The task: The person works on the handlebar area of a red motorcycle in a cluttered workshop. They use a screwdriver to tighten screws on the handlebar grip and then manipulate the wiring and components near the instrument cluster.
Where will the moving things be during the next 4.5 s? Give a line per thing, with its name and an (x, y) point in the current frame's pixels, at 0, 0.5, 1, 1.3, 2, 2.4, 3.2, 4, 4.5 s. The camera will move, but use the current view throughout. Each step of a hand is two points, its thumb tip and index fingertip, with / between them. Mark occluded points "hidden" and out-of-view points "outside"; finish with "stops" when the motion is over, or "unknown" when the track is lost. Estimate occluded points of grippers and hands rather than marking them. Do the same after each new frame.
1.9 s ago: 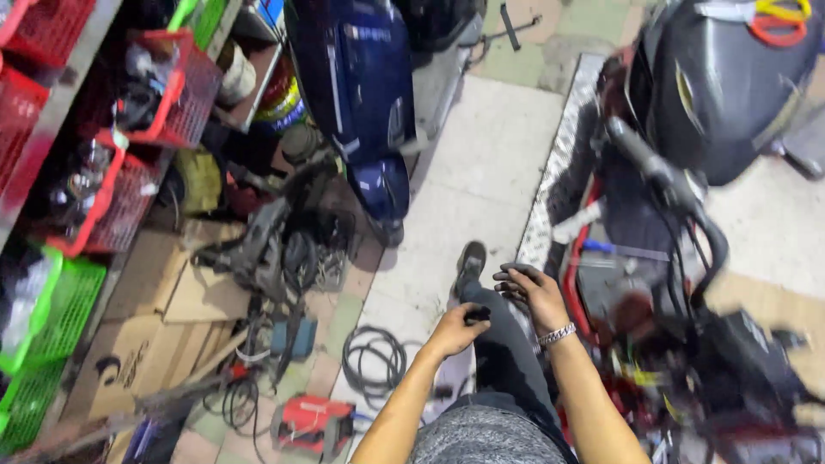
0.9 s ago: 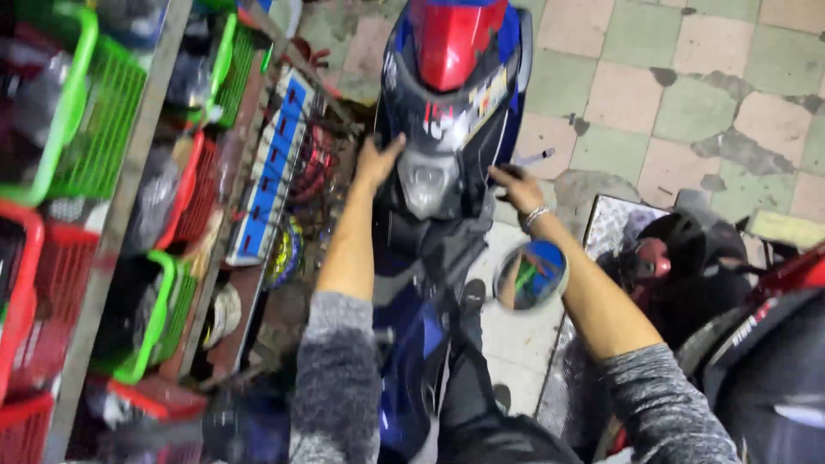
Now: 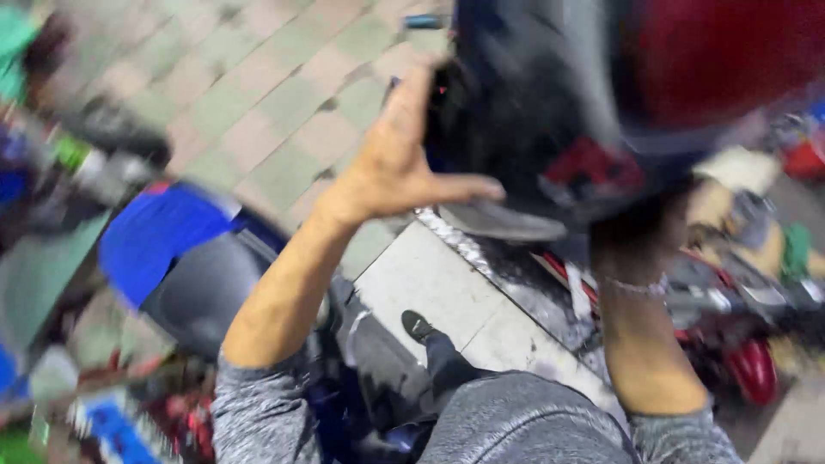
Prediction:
black and red headlight fairing with wire lead: (593, 116) outside outside outside outside outside outside outside outside
left hand: (487, 199)/(447, 69) outside outside outside outside outside outside/(805, 400) outside outside
right hand: (678, 177)/(665, 128) outside outside outside outside outside outside outside outside

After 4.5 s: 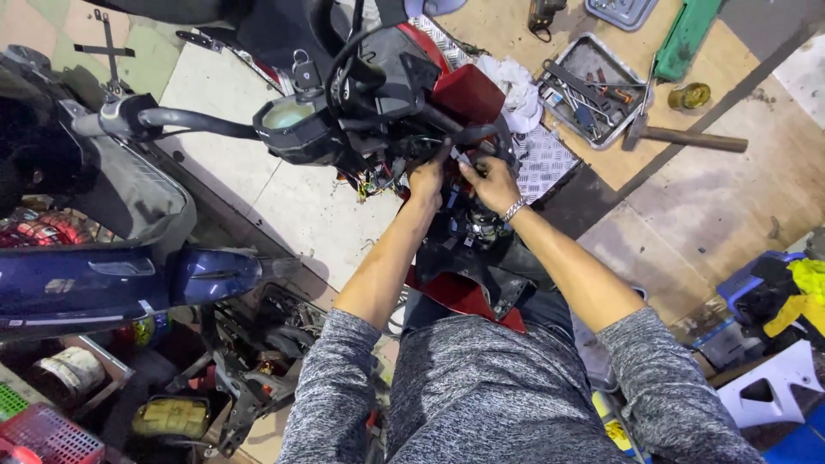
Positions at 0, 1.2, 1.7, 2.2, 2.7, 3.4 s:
black and red headlight fairing with wire lead: (470, 264) (466, 247) (436, 207) (436, 191) (428, 187) (436, 195)
left hand: (454, 140)/(445, 153) (432, 237)/(421, 224) (364, 199)/(359, 205) (269, 192)/(259, 190) (136, 96)/(127, 95) (152, 90)/(133, 82)
right hand: (460, 162)/(465, 176) (481, 216)/(488, 195) (484, 180)/(485, 148) (429, 192)/(461, 155) (433, 190)/(461, 159) (445, 180)/(483, 148)

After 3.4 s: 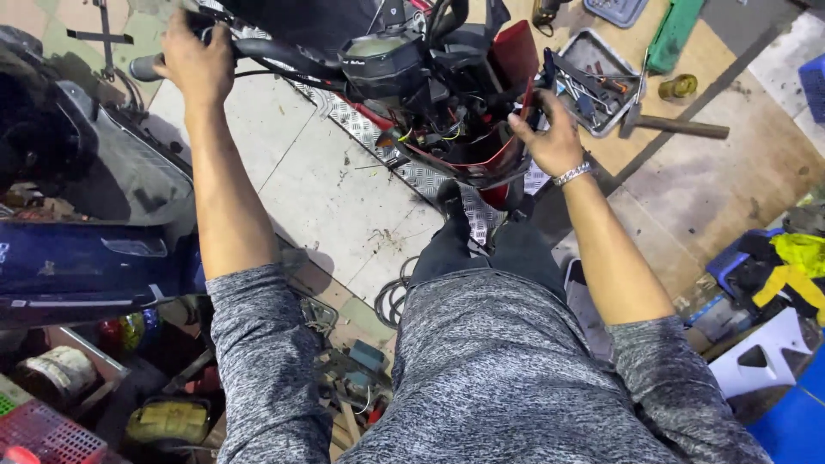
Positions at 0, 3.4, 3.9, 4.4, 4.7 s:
black and red headlight fairing with wire lead: (483, 148) (489, 215) (498, 199) (495, 206) (488, 212)
right hand: (510, 118)/(541, 91) (520, 236)/(534, 215) (538, 215)/(552, 196) (532, 227)/(544, 202) (521, 236)/(536, 216)

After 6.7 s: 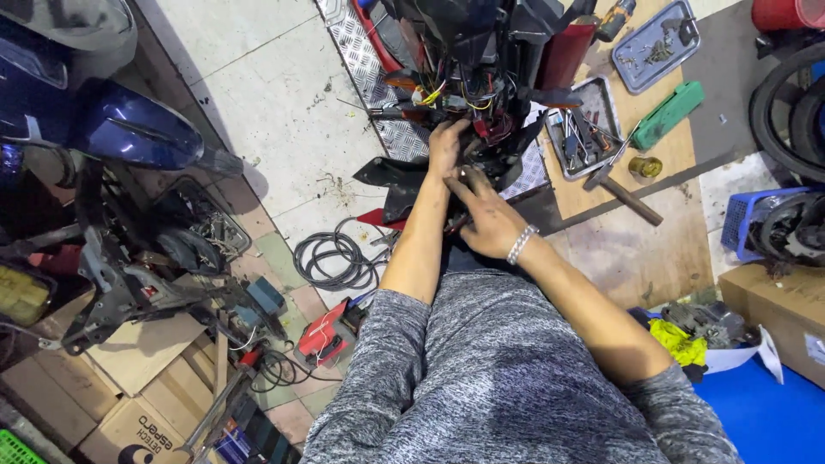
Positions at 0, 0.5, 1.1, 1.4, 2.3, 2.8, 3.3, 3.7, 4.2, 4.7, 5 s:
black and red headlight fairing with wire lead: (445, 193) (470, 193) (474, 190) (474, 190) (474, 190) (474, 190) (487, 196) (485, 223) (497, 235) (510, 238) (502, 238)
left hand: (469, 122)/(468, 122) (475, 121)/(473, 113) (469, 122)/(463, 119) (472, 122)/(465, 117) (461, 116)/(460, 120) (462, 118)/(458, 119) (485, 244)/(482, 226) (472, 273)/(479, 261) (490, 262)/(481, 253) (518, 134)/(493, 141) (528, 150)/(516, 149)
right hand: (462, 226)/(449, 177) (519, 220)/(492, 177) (512, 140)/(516, 118) (500, 115)/(504, 111) (483, 111)/(494, 112) (477, 117)/(482, 117) (516, 214)/(511, 202) (526, 268)/(530, 259) (527, 285)/(527, 282) (537, 291)/(538, 288) (542, 288)/(540, 287)

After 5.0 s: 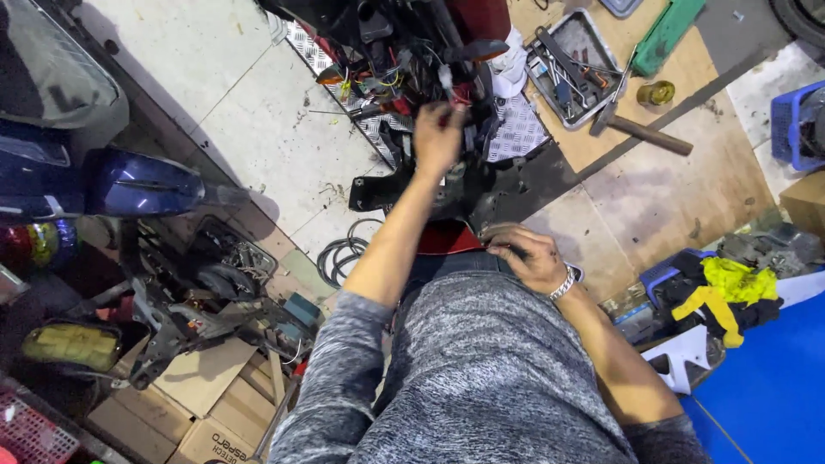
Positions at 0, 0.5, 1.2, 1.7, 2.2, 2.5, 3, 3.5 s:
black and red headlight fairing with wire lead: (445, 204) (452, 186) (440, 184) stops
left hand: (460, 106)/(454, 108) (432, 116)/(430, 108) (434, 76)/(439, 86) (443, 80)/(438, 85) (388, 78)/(384, 78) (389, 85)/(384, 88) (376, 89)/(377, 89) (372, 108)/(369, 98)
right hand: (488, 246)/(486, 245) (482, 207)/(484, 203) (446, 82)/(446, 84) (451, 83)/(455, 82) (417, 70)/(417, 76) (404, 75)/(419, 74) (411, 71)/(418, 69) (413, 85)/(418, 83)

